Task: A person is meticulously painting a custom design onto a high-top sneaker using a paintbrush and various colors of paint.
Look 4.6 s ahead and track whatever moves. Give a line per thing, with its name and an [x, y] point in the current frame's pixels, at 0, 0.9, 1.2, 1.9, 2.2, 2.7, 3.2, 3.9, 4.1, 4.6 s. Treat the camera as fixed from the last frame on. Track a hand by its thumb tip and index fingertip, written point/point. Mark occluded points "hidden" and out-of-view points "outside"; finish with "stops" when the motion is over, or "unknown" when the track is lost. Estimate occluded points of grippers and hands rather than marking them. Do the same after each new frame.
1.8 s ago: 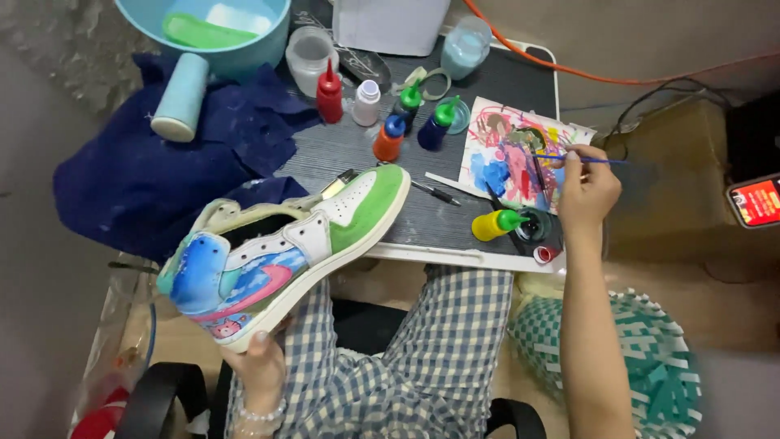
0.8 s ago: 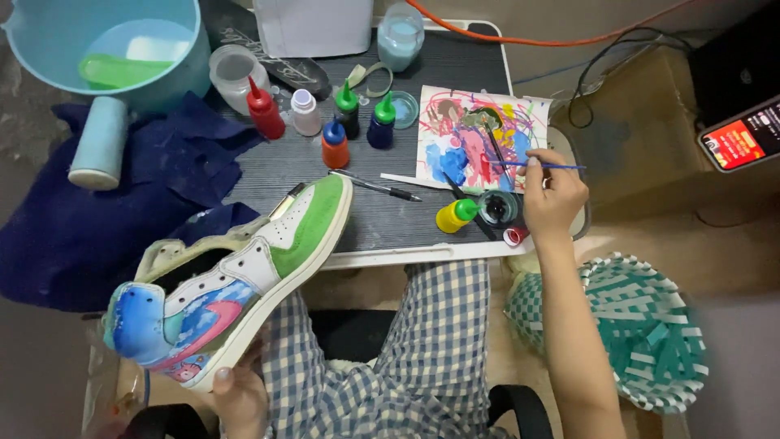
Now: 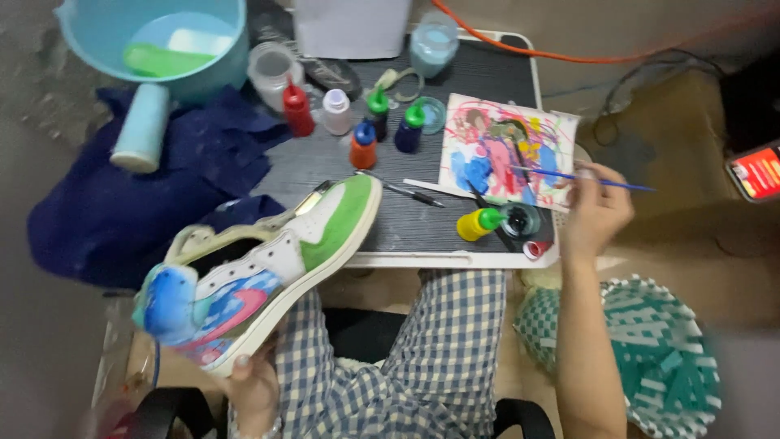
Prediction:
painted high-top sneaker: [256, 276] [284, 266] [284, 265] [286, 266] [283, 267] stops
thin blue paintbrush: [580, 179] [359, 291] [360, 294] [349, 322] [342, 328] [345, 339] [336, 348] [337, 332] [348, 333] [343, 337]
right hand: [585, 174]/[580, 166] [355, 289]/[356, 273] [357, 292]/[357, 276] [348, 317]/[345, 307] [339, 324]/[337, 314] [349, 341]/[346, 328] [337, 352]/[336, 333] [339, 330]/[334, 320] [349, 331]/[346, 318] [342, 341]/[339, 324]

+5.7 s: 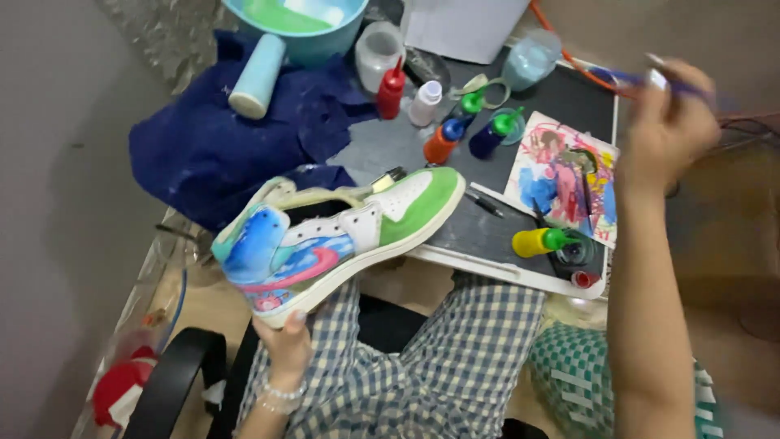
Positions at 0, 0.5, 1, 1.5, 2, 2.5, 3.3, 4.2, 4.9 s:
painted high-top sneaker: [331, 244] [321, 245] [308, 242] [310, 243] [310, 243] [313, 241] [357, 235] [353, 238] [351, 239]
thin blue paintbrush: [658, 83] [648, 53] [639, 223] [636, 223] [636, 219] [629, 218] [423, 337] [407, 318] [408, 320]
left hand: [302, 309]/[266, 275] [294, 311]/[245, 272] [290, 311]/[255, 271] [293, 309]/[250, 269] [290, 311]/[242, 272] [293, 311]/[252, 268] [314, 307]/[274, 271] stops
right hand: [656, 81]/[654, 72] [656, 50]/[653, 45] [647, 220]/[639, 212] [639, 218]/[632, 209] [640, 213]/[631, 206] [638, 214]/[629, 207] [427, 357]/[431, 334] [411, 323]/[409, 308] [413, 323]/[412, 310]

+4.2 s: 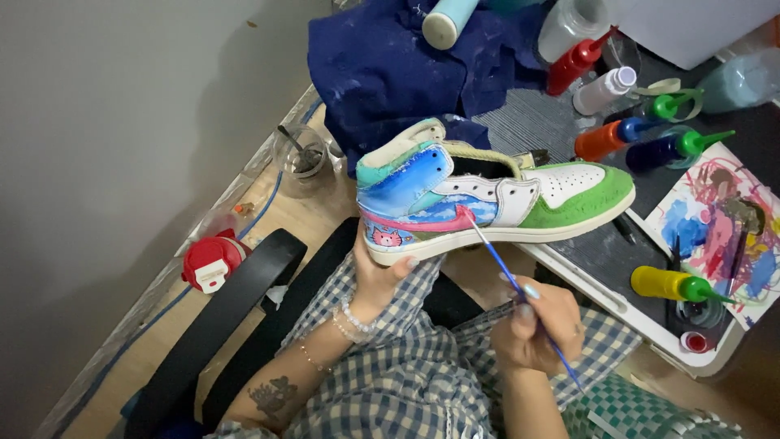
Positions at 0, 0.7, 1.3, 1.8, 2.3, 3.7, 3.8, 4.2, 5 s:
thin blue paintbrush: [524, 300] [526, 303] [519, 305] [513, 304] [506, 310] [508, 306] [495, 303] [528, 303] [528, 309]
right hand: [528, 307]/[529, 291] [531, 308]/[534, 295] [522, 309]/[522, 293] [516, 310]/[516, 294] [504, 323]/[509, 299] [518, 307]/[519, 299] [503, 303]/[502, 293] [533, 304]/[532, 293] [552, 332]/[541, 308]

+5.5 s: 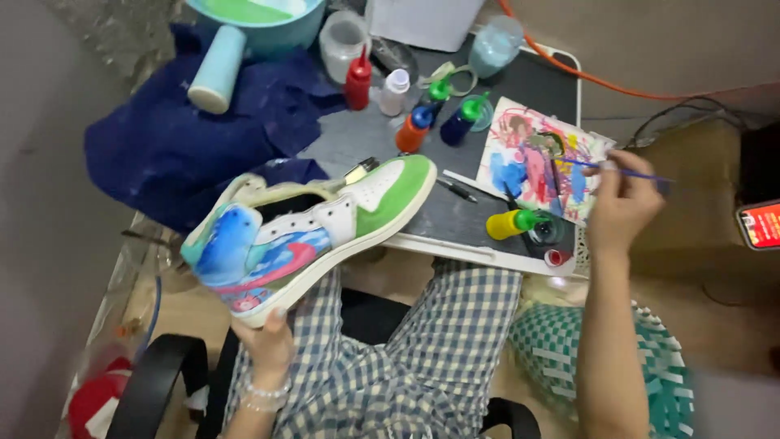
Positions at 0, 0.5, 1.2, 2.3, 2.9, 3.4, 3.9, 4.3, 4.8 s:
painted high-top sneaker: [307, 239] [299, 238] [325, 222] [316, 230] [318, 230] [333, 224] [315, 235] [315, 237] [335, 223]
thin blue paintbrush: [612, 169] [594, 177] [537, 303] [358, 311] [350, 310] [391, 291] [573, 33] [569, 15] [438, 292]
right hand: [613, 163]/[611, 154] [594, 171]/[585, 165] [497, 277]/[513, 286] [361, 308]/[359, 296] [354, 307]/[350, 296] [402, 291]/[400, 281] [581, 29]/[566, 39] [574, 8]/[567, 13] [471, 296]/[467, 283]

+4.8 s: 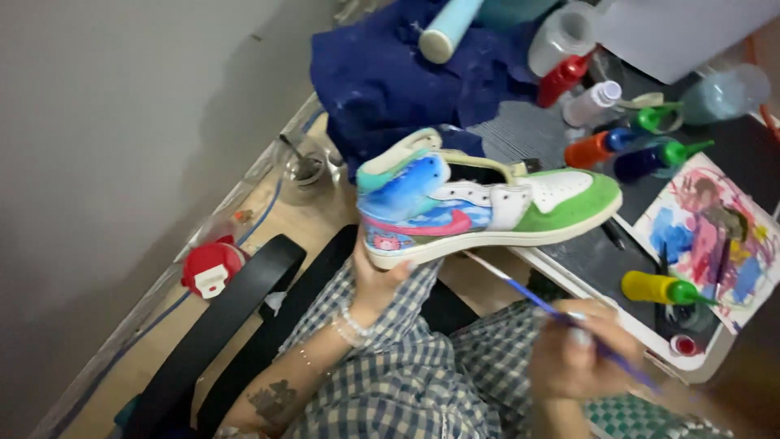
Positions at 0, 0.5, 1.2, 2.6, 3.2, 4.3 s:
thin blue paintbrush: [561, 320] [519, 293] [504, 297] [471, 311] [488, 305] [463, 305]
right hand: [599, 341]/[599, 325] [524, 292]/[525, 283] [512, 297]/[512, 288] [477, 321]/[480, 310] [492, 306]/[493, 298] [468, 307]/[467, 295]

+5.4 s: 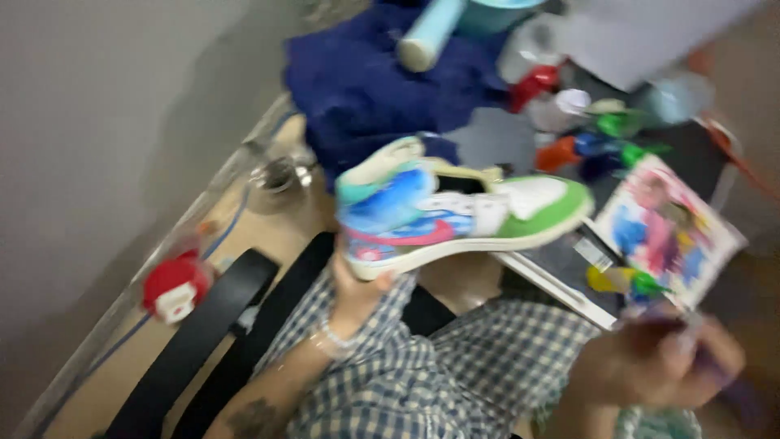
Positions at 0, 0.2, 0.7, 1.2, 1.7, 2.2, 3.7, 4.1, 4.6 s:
painted high-top sneaker: [453, 215] [434, 216] [419, 217] [417, 213] [417, 210] [460, 206] [453, 211] stops
thin blue paintbrush: [695, 354] outside [775, 89] [759, 269] [737, 264] hidden [472, 308] [463, 305] [490, 306]
left hand: [393, 274]/[351, 225] [387, 270]/[346, 224] [380, 268]/[350, 225] [384, 265]/[350, 214] [383, 265]/[352, 215] [414, 266]/[369, 217] [395, 276]/[366, 221] stops
right hand: [686, 333]/[690, 329] outside [777, 90]/[771, 85] [761, 259]/[756, 251] [739, 258]/[733, 250] [702, 309]/[707, 293] [476, 310]/[480, 299] [471, 310]/[475, 300] [497, 309]/[499, 305]

